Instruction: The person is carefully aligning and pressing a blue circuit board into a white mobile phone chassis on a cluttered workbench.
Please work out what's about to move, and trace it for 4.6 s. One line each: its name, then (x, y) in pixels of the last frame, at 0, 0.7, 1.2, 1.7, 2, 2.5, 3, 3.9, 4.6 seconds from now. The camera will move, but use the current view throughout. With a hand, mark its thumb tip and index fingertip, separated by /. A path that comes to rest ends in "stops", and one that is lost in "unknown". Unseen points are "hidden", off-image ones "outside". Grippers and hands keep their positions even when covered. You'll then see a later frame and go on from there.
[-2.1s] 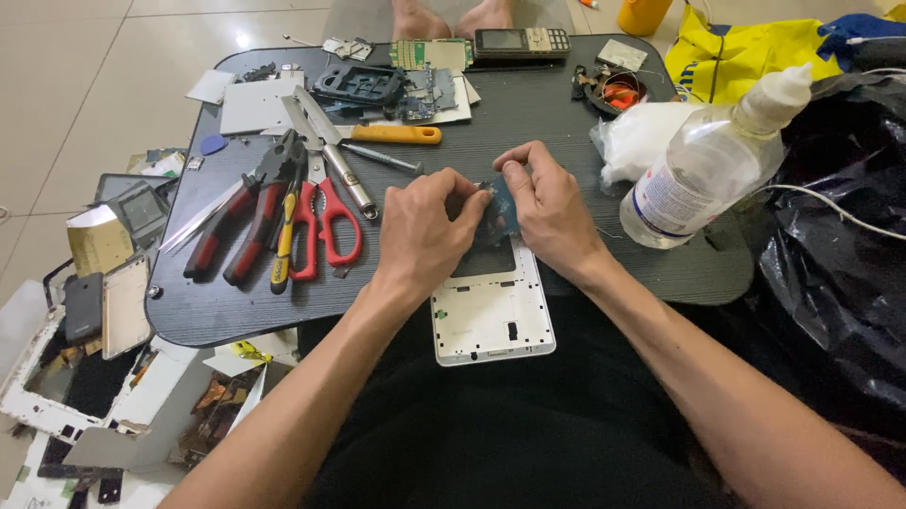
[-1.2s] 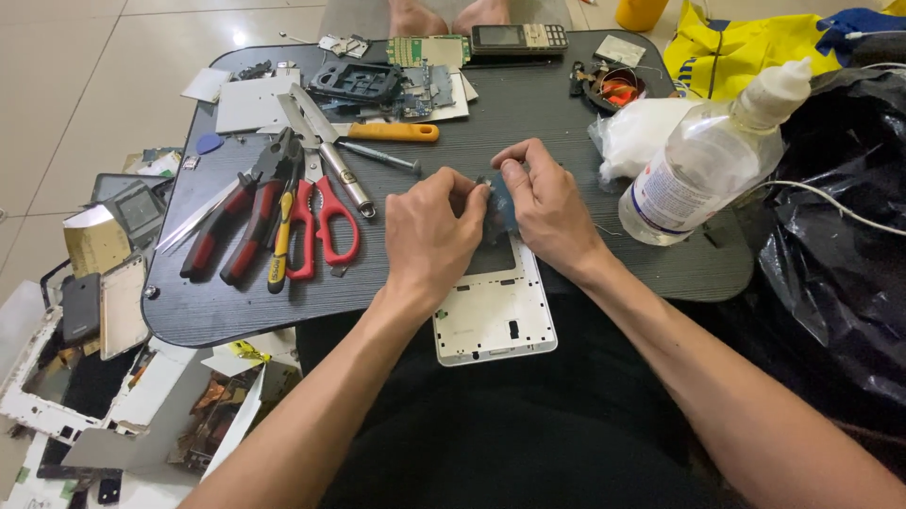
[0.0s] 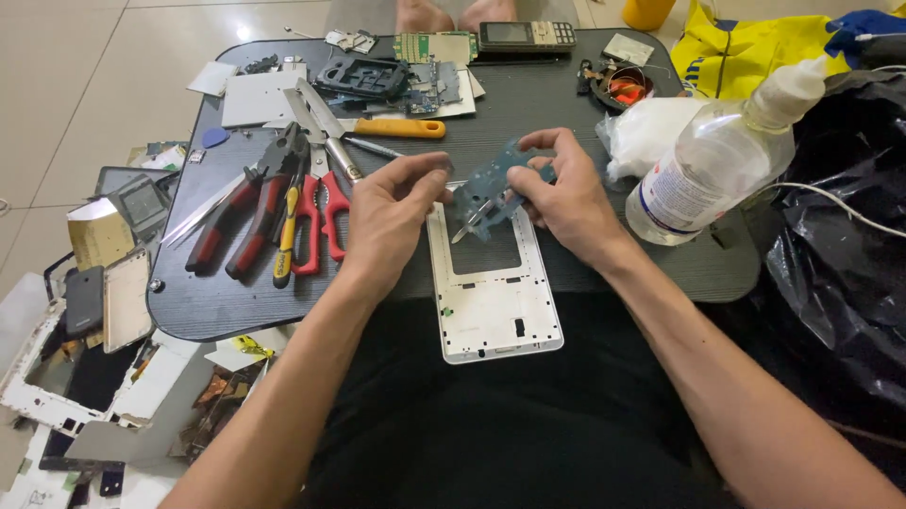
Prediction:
blue circuit board: (495, 189) (498, 222) stops
left hand: (443, 174)/(447, 157) (469, 194)/(472, 188) stops
right hand: (516, 175)/(519, 145) (508, 168)/(494, 162) stops

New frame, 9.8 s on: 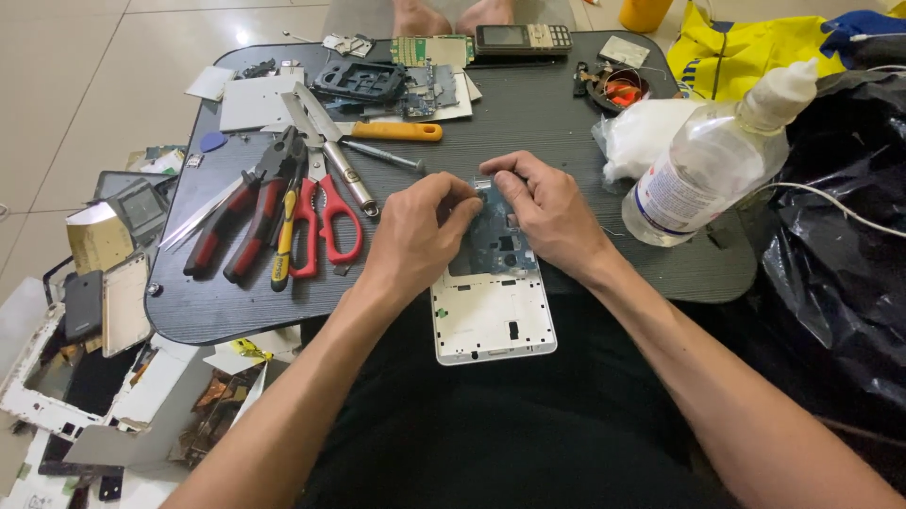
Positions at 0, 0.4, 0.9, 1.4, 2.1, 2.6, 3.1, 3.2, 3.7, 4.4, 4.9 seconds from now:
blue circuit board: (495, 228) (495, 224) (513, 191) (513, 193) (477, 195) (482, 195) (482, 195) (482, 195) (482, 195) (484, 195) (502, 189)
left hand: (471, 200)/(474, 197) (473, 202)/(475, 200) (432, 179)/(436, 173) (441, 190)/(458, 181) (439, 161)/(441, 155) (454, 168)/(452, 160) (453, 171)/(449, 166) (450, 172)/(448, 162) (500, 207)/(494, 200) (416, 177)/(423, 163) (448, 155)/(452, 152)
right hand: (503, 175)/(484, 168) (506, 171)/(489, 160) (517, 176)/(529, 129) (505, 181)/(513, 151) (488, 207)/(482, 206) (695, 234)/(738, 214) (681, 249)/(695, 244) (681, 264)/(708, 270) (510, 187)/(502, 184) (479, 172)/(513, 143) (521, 150)/(522, 134)

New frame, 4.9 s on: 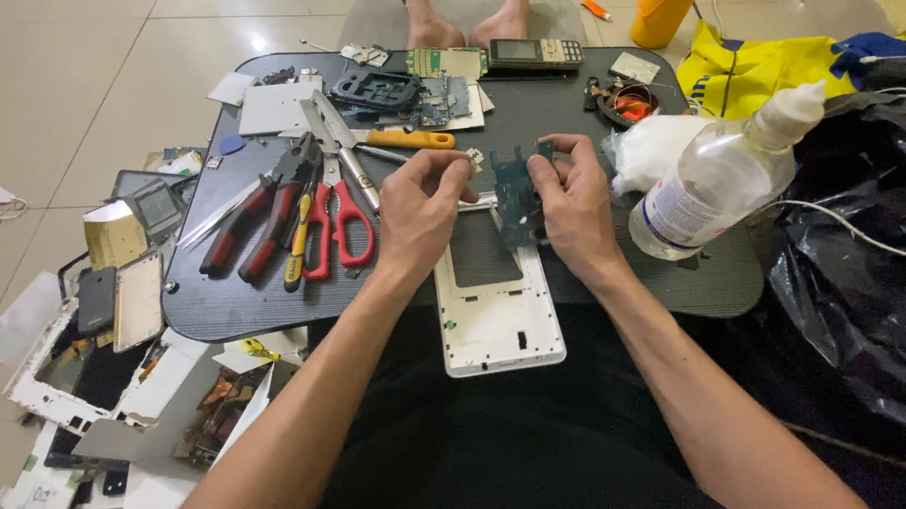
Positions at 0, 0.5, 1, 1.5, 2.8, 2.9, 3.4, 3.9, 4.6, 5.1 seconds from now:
blue circuit board: (520, 197) (512, 207) (515, 205) (515, 205) (511, 213) stops
left hand: (468, 162)/(471, 159) (478, 190)/(482, 173) (479, 190)/(480, 172) (473, 185)/(475, 171) (485, 188)/(474, 174) (484, 187)/(470, 165) (473, 179)/(478, 169) (475, 185)/(480, 168) (477, 186)/(480, 172) (475, 198)/(480, 171)
right hand: (538, 159)/(540, 143) (525, 161)/(531, 150) (529, 161)/(529, 164) (517, 166)/(529, 168) (511, 178)/(510, 185) (508, 179)/(506, 187) stops

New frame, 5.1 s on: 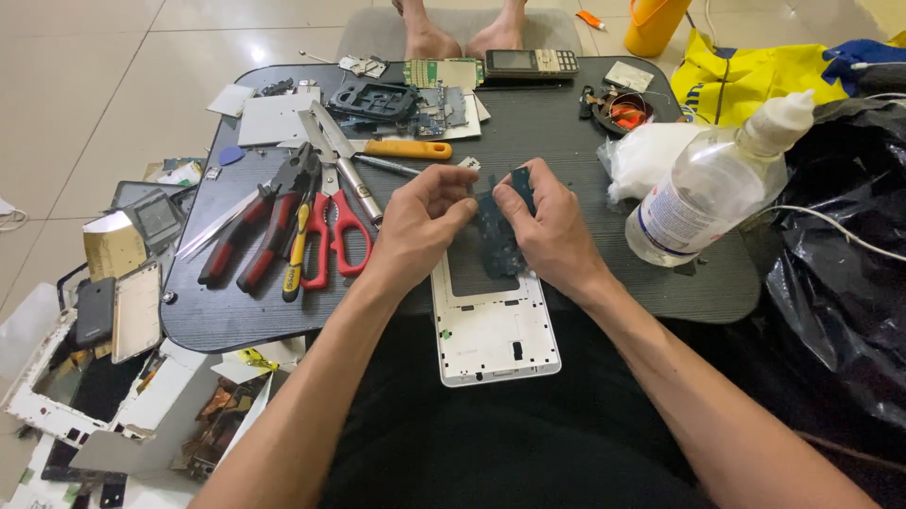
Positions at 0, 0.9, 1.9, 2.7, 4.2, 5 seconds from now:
left hand: (471, 202)/(476, 175) (467, 191)/(474, 176) (466, 201)/(472, 167) (458, 187)/(466, 172) (469, 195)/(466, 173) (471, 198)/(470, 177)
right hand: (501, 186)/(500, 195) (495, 187)/(494, 195) (492, 194)/(496, 193) (501, 183)/(505, 177) (493, 186)/(495, 186) (495, 186)/(497, 191)

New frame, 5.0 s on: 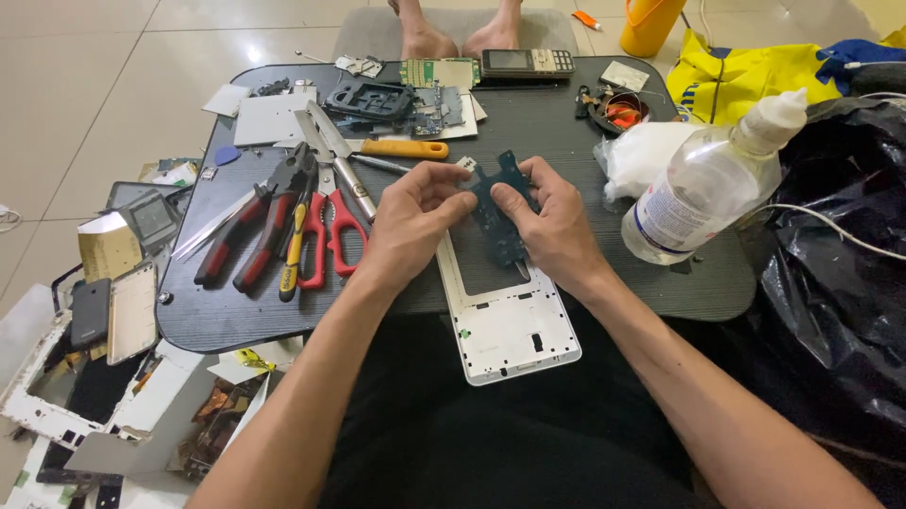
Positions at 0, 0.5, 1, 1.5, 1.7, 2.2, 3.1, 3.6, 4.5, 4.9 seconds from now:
left hand: (470, 196)/(468, 175) (468, 189)/(462, 179) (465, 187)/(466, 176) (472, 189)/(468, 183) (465, 186)/(470, 183) (470, 185)/(470, 185) (464, 178)/(471, 183) (468, 181)/(472, 186) (453, 171)/(461, 160) (469, 188)/(472, 174)

